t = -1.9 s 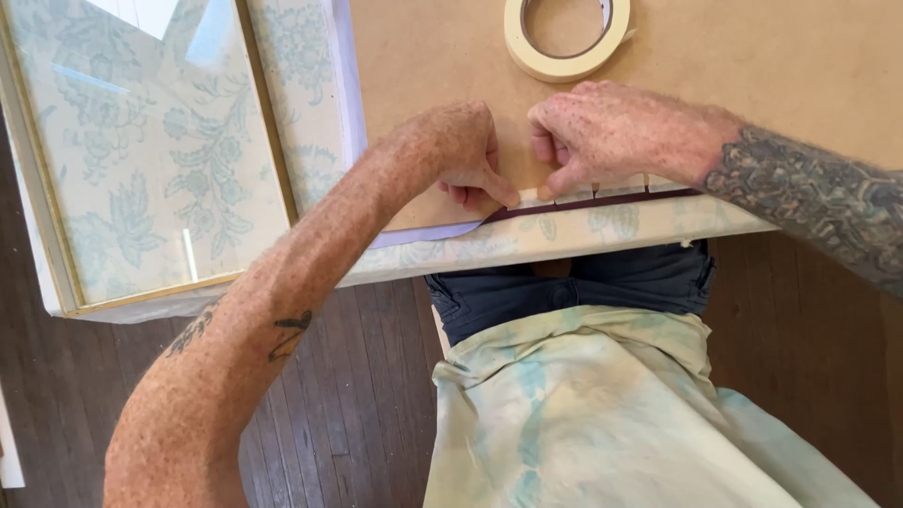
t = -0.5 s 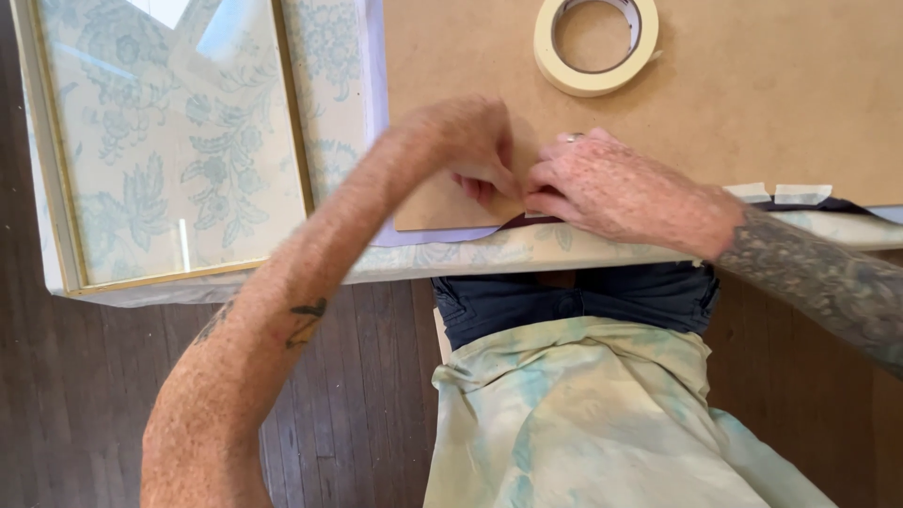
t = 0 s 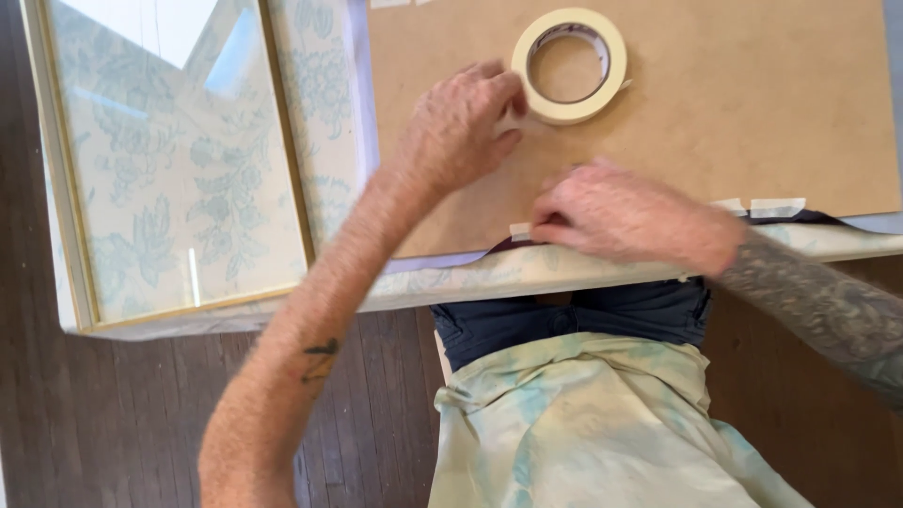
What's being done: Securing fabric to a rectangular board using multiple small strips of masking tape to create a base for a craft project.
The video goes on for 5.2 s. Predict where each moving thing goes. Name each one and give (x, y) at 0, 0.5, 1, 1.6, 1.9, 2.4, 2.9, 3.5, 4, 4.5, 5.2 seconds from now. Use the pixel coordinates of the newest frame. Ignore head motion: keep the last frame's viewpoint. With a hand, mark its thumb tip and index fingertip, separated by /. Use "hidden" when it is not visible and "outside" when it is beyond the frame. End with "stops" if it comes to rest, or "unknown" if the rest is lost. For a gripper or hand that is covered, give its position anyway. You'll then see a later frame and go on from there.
roll of masking tape: (569, 66) (577, 64) (599, 70) (585, 47) (585, 51) (552, 94) stops
small strip of masking tape: hidden hidden (668, 92) (659, 122) (592, 220) (519, 226) (498, 229) (486, 243) (483, 245) (482, 246) (475, 247)
purple fabric with pale underside: (511, 247) (511, 247) (511, 247) (511, 247) (511, 247) (511, 246) (507, 248) (520, 247) (537, 244) (536, 245) (699, 229)
left hand: (513, 131)/(514, 112) (571, 130)/(612, 72) (656, 97)/(650, 90) (634, 96)/(649, 56) (602, 111)/(614, 42) (468, 258)/(453, 258) (445, 283)/(435, 271) (458, 252)/(443, 262) (451, 247)/(445, 259) stops
right hand: (530, 242)/(536, 234) (632, 95)/(647, 68) (665, 108)/(675, 88) (657, 139)/(677, 121) (595, 244)/(589, 207) (531, 235)/(526, 225) (512, 240)/(507, 224) (498, 242)/(499, 235) (480, 244)/(492, 229) (479, 247)/(489, 227) (478, 252)/(489, 232)

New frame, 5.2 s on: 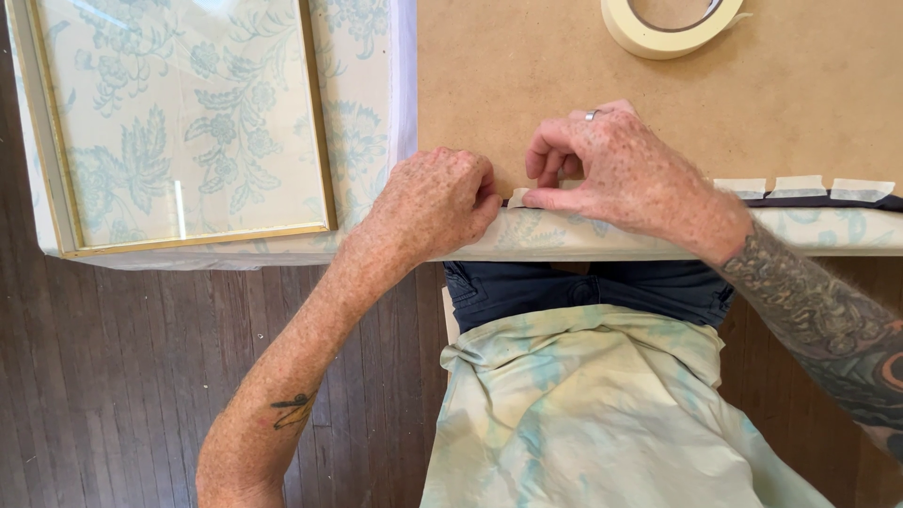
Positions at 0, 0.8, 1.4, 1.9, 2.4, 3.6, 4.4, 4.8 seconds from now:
purple fabric with pale underside: (769, 203) (724, 202) (593, 203) (742, 202) (591, 191) (535, 198) (543, 202) (579, 206)
left hand: (490, 197)/(479, 205) (492, 197)/(476, 206) (490, 198)/(477, 206) (510, 220)/(491, 195) (518, 198)/(503, 202) (502, 189)/(484, 193) (499, 192)/(490, 185) (507, 203)/(471, 196)
right hand: (523, 204)/(540, 182) (509, 205)/(540, 177) (571, 169)/(558, 150) (546, 210)/(550, 203) (556, 211)/(552, 188) (540, 194)/(563, 197) (545, 200)/(559, 188) (554, 199)/(570, 170)

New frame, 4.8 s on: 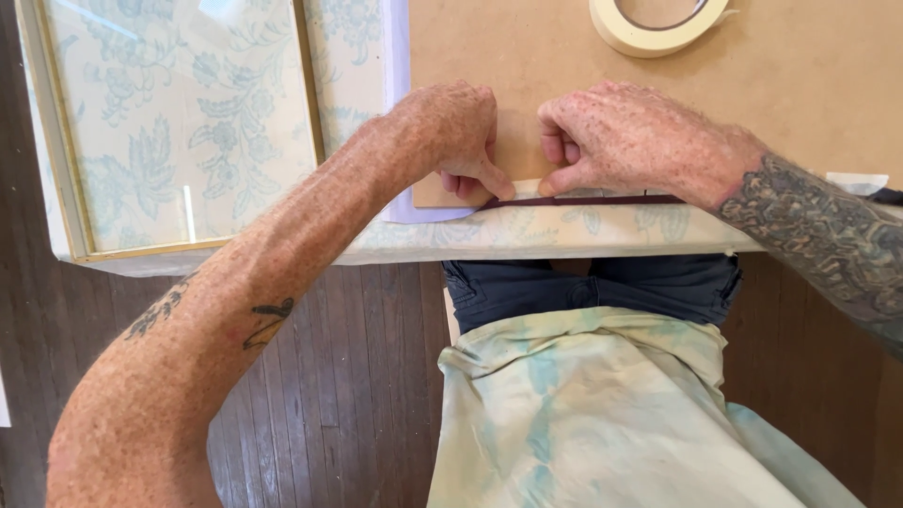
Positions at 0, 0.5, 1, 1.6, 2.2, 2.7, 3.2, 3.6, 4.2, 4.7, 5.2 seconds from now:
roll of masking tape: (657, 16) (657, 16) (657, 16) outside outside outside outside outside stops
small strip of masking tape: hidden hidden hidden hidden (776, 54) (805, 32) (880, 256) outside outside outside outside
purple fabric with pale underside: (578, 200) (608, 201) (653, 205) stops
left hand: (504, 198)/(468, 192) (505, 203)/(467, 196) (511, 189)/(472, 187) (637, 86)/(670, 17) (717, 62)/(749, 33) (797, 36)/(802, 29) (757, 41)/outside (890, 166)/outside outside outside outside
right hand: (551, 193)/(567, 164) (556, 191)/(575, 162) (606, 206)/(594, 191) (725, 48)/outside (810, 67)/(812, 20) (789, 43)/(813, 28) (890, 283)/(889, 267) outside outside outside outside

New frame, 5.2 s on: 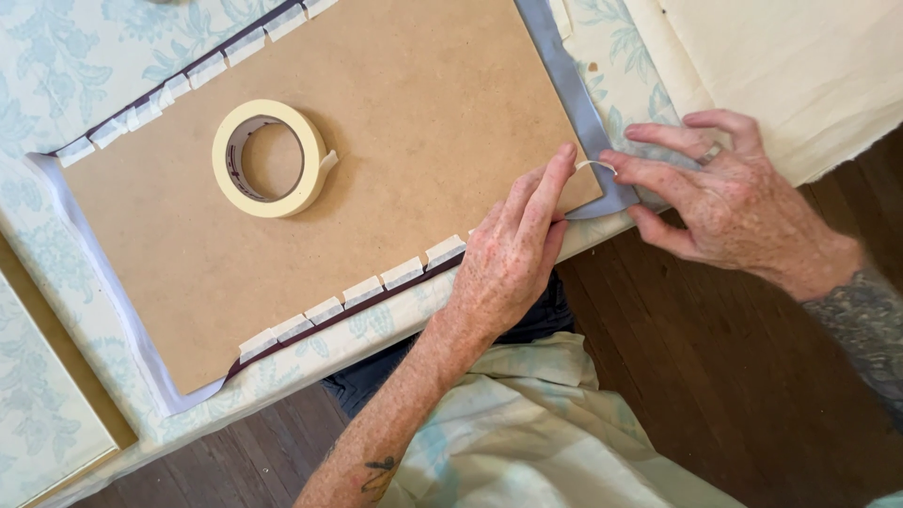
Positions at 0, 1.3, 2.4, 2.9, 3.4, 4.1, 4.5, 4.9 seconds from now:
small strip of masking tape: (597, 164) (558, 162) (529, 238) (534, 229) (530, 227) (538, 222) (531, 224) (534, 217)
purple fabric with pale underside: (406, 286) (402, 289) (377, 297) stops
left hand: (550, 216)/(564, 155) (537, 223)/(523, 175) (523, 262)/(523, 226) (539, 242)/(522, 225) (502, 239)/(522, 208) (528, 225)/(515, 222) (531, 242)/(517, 215) (523, 220)/(514, 219)
right hand: (629, 201)/(608, 162) (579, 206)/(585, 184) (541, 232)/(550, 233) (540, 223)/(553, 224) (542, 220)/(555, 219) (540, 221)/(550, 212) (545, 224)/(551, 215) (547, 224)/(551, 207)

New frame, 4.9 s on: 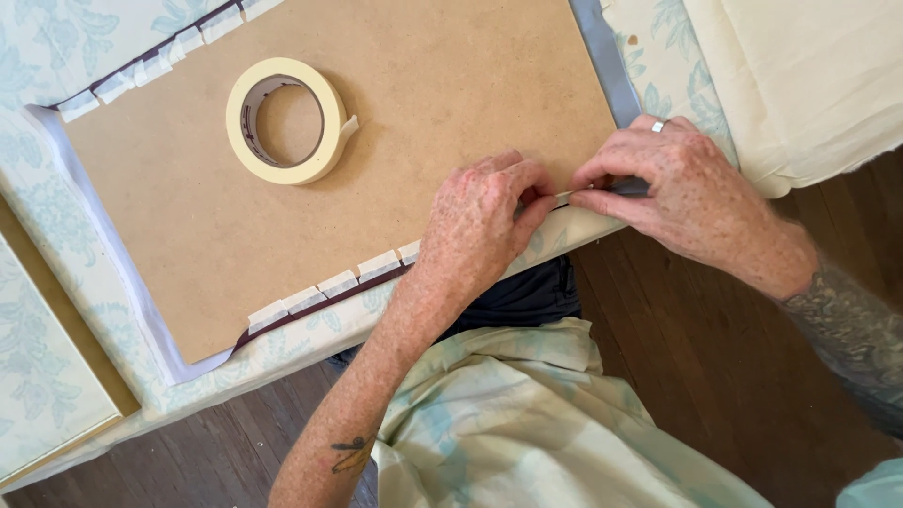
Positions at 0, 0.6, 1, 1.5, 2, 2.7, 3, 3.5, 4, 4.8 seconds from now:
purple fabric with pale underside: (392, 275) (390, 275) (389, 274) (387, 276) (392, 273) (416, 264) (417, 264) (416, 263) (389, 276) (311, 310)
left hand: (550, 199)/(540, 198) (538, 196)/(536, 201) (550, 217)/(538, 199) (537, 197)/(531, 201) (533, 189)/(526, 192) (552, 235)/(550, 222) (552, 246)/(549, 216) (554, 237)/(549, 219) (499, 214)/(526, 191) (533, 189)/(530, 191)
right hand: (575, 205)/(580, 186) (572, 199)/(596, 187) (574, 198)/(594, 185) (573, 199)/(596, 180) (563, 188)/(593, 184) (566, 187)/(602, 183) (568, 188)/(600, 182) (571, 207)/(592, 182) (557, 208)/(574, 197) (552, 205)/(572, 199)

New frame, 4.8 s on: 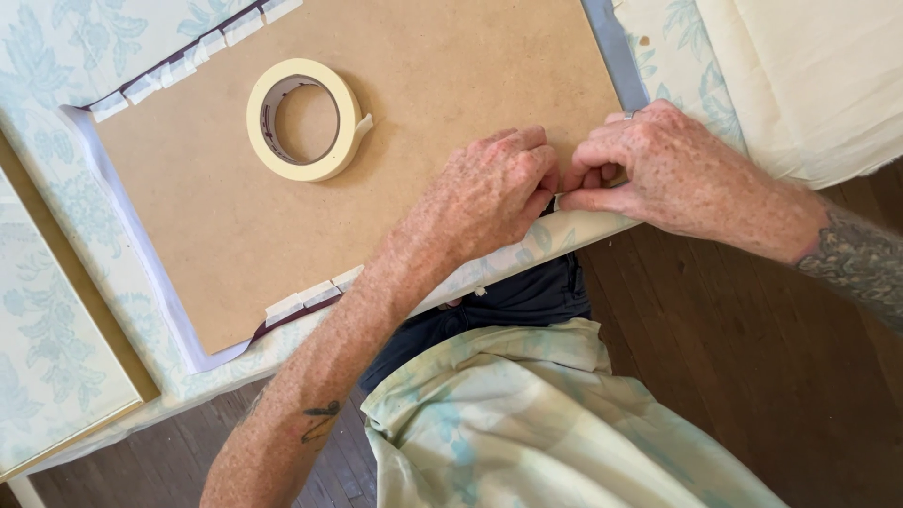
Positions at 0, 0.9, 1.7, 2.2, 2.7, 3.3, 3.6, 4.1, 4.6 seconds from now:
small strip of masking tape: (560, 199) (566, 199) (583, 191) (575, 195) (589, 188) stops
purple fabric with pale underside: (325, 303) (427, 261) (427, 262) (425, 262) (430, 260) (433, 255) (435, 255) stops
left hand: (543, 188)/(541, 190) (542, 234)/(553, 220) (548, 246)/(554, 225) (548, 242)/(553, 225) (541, 237)/(563, 208) (546, 239)/(566, 205) (554, 237)/(569, 199) (556, 229)/(569, 198) (561, 224)/(567, 200)
right hand: (562, 204)/(582, 198) (562, 204)/(582, 191) (566, 212)/(577, 193) (559, 210)/(571, 201) (558, 204)/(577, 196) (551, 197)/(586, 190) (554, 198)/(588, 189) (556, 195)/(606, 179) (580, 204)/(611, 175)

